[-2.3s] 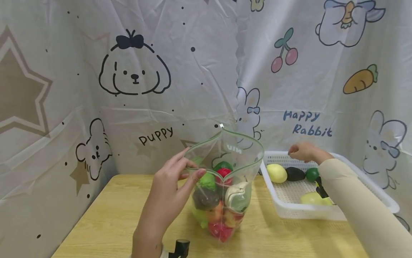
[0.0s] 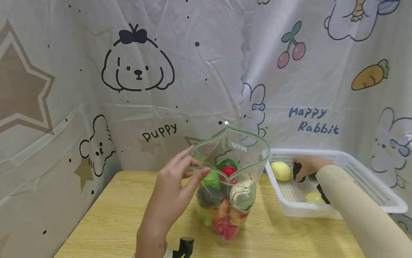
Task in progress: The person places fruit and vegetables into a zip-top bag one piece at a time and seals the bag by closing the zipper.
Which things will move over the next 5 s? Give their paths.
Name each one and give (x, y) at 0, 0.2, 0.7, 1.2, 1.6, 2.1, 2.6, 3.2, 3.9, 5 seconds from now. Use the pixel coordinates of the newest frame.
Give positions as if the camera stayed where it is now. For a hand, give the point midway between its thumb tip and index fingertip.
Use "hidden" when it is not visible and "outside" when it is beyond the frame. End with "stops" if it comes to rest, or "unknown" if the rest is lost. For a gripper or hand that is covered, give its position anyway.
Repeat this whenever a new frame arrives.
black avocado: (299, 172) (299, 165) (295, 122) (278, 140) (257, 147) (259, 150) (259, 153) (234, 190) stops
left hand: (202, 170) (203, 170) (207, 169) (206, 164) (207, 163) (209, 154) (207, 154) (206, 153) (207, 170) (205, 169)
right hand: (287, 172) (286, 165) (284, 123) (271, 145) (253, 151) (253, 150) (250, 153) (252, 153) (249, 171) (309, 159)

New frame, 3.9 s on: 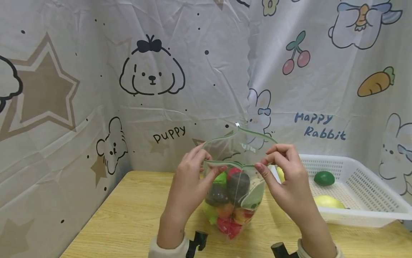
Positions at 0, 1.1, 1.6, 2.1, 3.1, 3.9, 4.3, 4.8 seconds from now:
pale yellow round pear: (328, 204) (328, 204) (325, 201) (317, 198) (302, 192) stops
right hand: (253, 168) (313, 159) (315, 188) unknown

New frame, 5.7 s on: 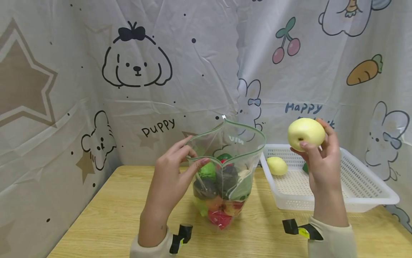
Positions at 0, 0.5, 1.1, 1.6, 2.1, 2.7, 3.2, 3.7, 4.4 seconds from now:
pale yellow round pear: (306, 135) (304, 131) (266, 135) (255, 136) (250, 134) (245, 139) (246, 138) (234, 158) (234, 158)
left hand: (199, 162) (200, 161) (200, 161) (201, 150) (202, 148) (201, 148) (201, 148) (201, 148) (196, 146)
right hand: (299, 131) (299, 132) (266, 140) (255, 138) (250, 138) (245, 142) (247, 141) (250, 141) (257, 142)

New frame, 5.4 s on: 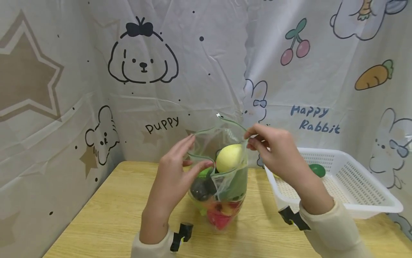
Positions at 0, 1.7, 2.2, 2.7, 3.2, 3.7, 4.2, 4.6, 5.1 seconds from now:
clear zip-top bag with green seal: (219, 174) (224, 177) (225, 177) (225, 178) (225, 177) (225, 177) (225, 177) (228, 177) (229, 177)
dark green lime: (316, 171) (316, 171) (316, 171) (318, 172) (311, 177) (301, 179) (302, 171) (300, 149) (285, 121)
right hand: (243, 141) (300, 150) unknown

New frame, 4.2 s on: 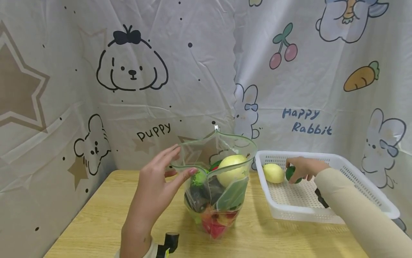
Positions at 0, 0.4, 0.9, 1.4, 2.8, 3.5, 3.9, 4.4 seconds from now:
dark green lime: (293, 174) (289, 151) (268, 124) (242, 124) (206, 151) (210, 150) (210, 153) (197, 191)
left hand: (185, 158) (190, 157) (194, 158) stops
right hand: (280, 175) (276, 154) (255, 127) (231, 127) (197, 154) (200, 154) stops

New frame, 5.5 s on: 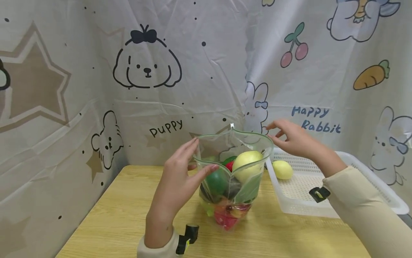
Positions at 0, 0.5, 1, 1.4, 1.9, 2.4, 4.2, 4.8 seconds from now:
pale yellow round pear: (282, 170) (282, 170) (282, 171) (285, 182) (285, 179) (283, 177) (281, 166) (274, 134)
right hand: (261, 134) (267, 155) (269, 164) (271, 171) (274, 174) (273, 177) (270, 165) (267, 136)

